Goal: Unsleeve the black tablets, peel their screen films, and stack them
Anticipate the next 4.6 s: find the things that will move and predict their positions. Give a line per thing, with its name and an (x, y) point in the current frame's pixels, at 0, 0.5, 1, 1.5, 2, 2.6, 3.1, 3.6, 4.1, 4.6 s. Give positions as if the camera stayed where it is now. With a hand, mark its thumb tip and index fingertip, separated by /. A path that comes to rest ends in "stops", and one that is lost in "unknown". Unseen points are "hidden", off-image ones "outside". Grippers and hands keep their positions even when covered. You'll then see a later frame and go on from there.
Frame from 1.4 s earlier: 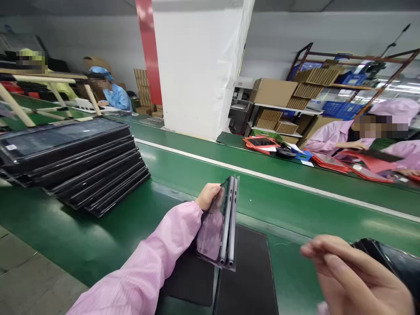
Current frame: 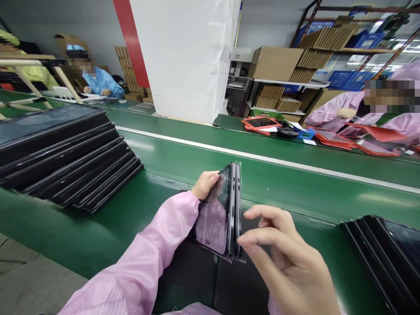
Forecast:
black tablet with grey back: (237, 210) (238, 207) (239, 207) (239, 211) (225, 208) (224, 220) (232, 224) (243, 213) stops
black tablet: (216, 213) (216, 212) (216, 214) (216, 214) (208, 211) (206, 218) (212, 223) (217, 221) stops
right hand: (244, 235)/(236, 244) (241, 241)/(231, 253) (242, 239)/(232, 252) (246, 238)/(240, 252) (242, 233)/(238, 249) (246, 236)/(241, 242) (242, 244)/(240, 258) (237, 266)/(227, 272) (238, 261)/(227, 270) (238, 262)/(229, 269)

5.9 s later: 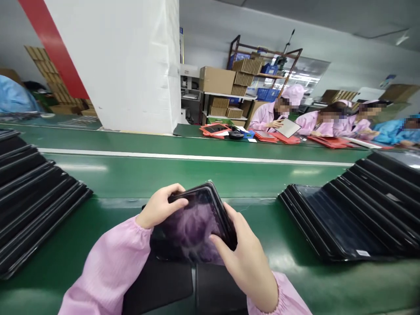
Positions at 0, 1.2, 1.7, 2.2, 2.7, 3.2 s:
black tablet with grey back: (196, 219) (123, 186) (141, 218) (160, 254) (159, 261) (174, 242)
black tablet: (190, 227) (218, 273) (223, 259) (222, 257) (224, 252) (253, 231)
black foam pad: (220, 289) (220, 289) (220, 289) (220, 289) (220, 289) (241, 216)
left hand: (188, 195)/(183, 199) (90, 182)/(106, 181) unknown
right hand: (217, 231)/(221, 203) (236, 239)/(228, 237) (238, 228)/(238, 224) (229, 250)/(240, 241) (228, 239)/(237, 233) (269, 229)/(265, 228)

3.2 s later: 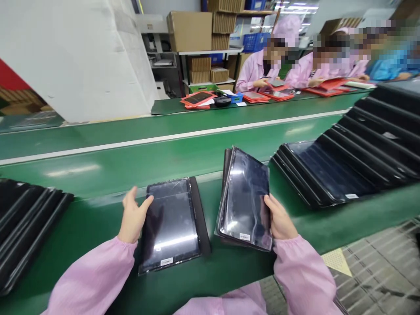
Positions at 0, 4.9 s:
left hand: (156, 195)/(147, 186) (158, 213)/(153, 209)
right hand: (261, 193)/(258, 192) (217, 215)/(214, 204)

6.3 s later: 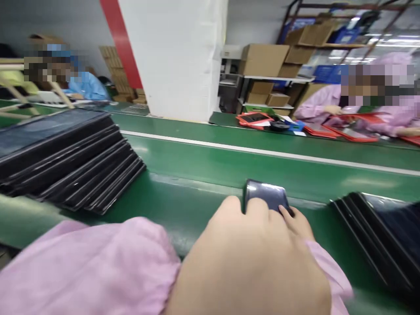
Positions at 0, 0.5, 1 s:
black tablet with grey back: (268, 198) (265, 219) (233, 210)
right hand: (282, 207)/(280, 209) (280, 211)/(282, 211) (247, 208)/(249, 198)

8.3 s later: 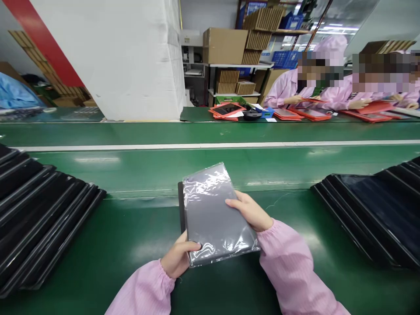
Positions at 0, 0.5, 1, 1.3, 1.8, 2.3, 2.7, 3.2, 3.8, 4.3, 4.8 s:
black tablet with grey back: (217, 214) (200, 218) (206, 216) (204, 218) (230, 217) (271, 211) (276, 208) stops
black foam pad: (181, 206) (181, 206) (181, 206) (212, 256) (236, 238) (259, 221) hidden hidden hidden (245, 207) (245, 207)
black tablet: hidden hidden hidden hidden hidden hidden outside outside outside (181, 240) (202, 241)
clear screen film: hidden hidden hidden hidden hidden hidden outside outside outside (181, 240) (202, 241)
left hand: (201, 244)/(204, 223) (174, 219)/(194, 213) (196, 222)/(195, 214) (189, 222)/(181, 210) (223, 229)/(213, 209) (225, 225)/(222, 209) unknown
right hand: (226, 200)/(220, 196) (202, 215)/(200, 205) (223, 210)/(222, 209) (222, 211)/(221, 207) (256, 221)/(255, 213) (281, 221)/(285, 209) (171, 200)/(165, 188) outside (25, 132)/(45, 137) (190, 209)/(194, 210) (211, 196)/(214, 193)

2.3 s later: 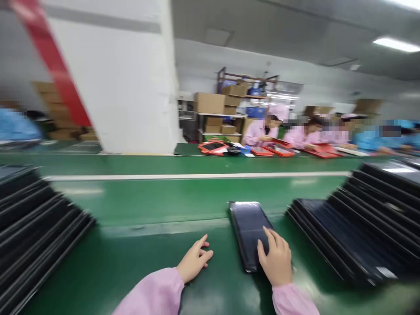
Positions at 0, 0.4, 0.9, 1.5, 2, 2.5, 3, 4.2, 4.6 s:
black foam pad: (240, 241) hidden hidden hidden (227, 228) stops
black tablet: hidden outside outside outside (169, 264) (189, 267) (189, 262) (198, 264) (191, 268)
clear screen film: hidden outside outside outside (169, 264) (189, 267) (189, 262) hidden (207, 292)
right hand: (260, 241)/(262, 229) (161, 224)/(157, 213) outside/(19, 172) (70, 166)/(73, 169) (179, 233)/(182, 235) (198, 222)/(201, 219) (203, 216)/(204, 211) unknown

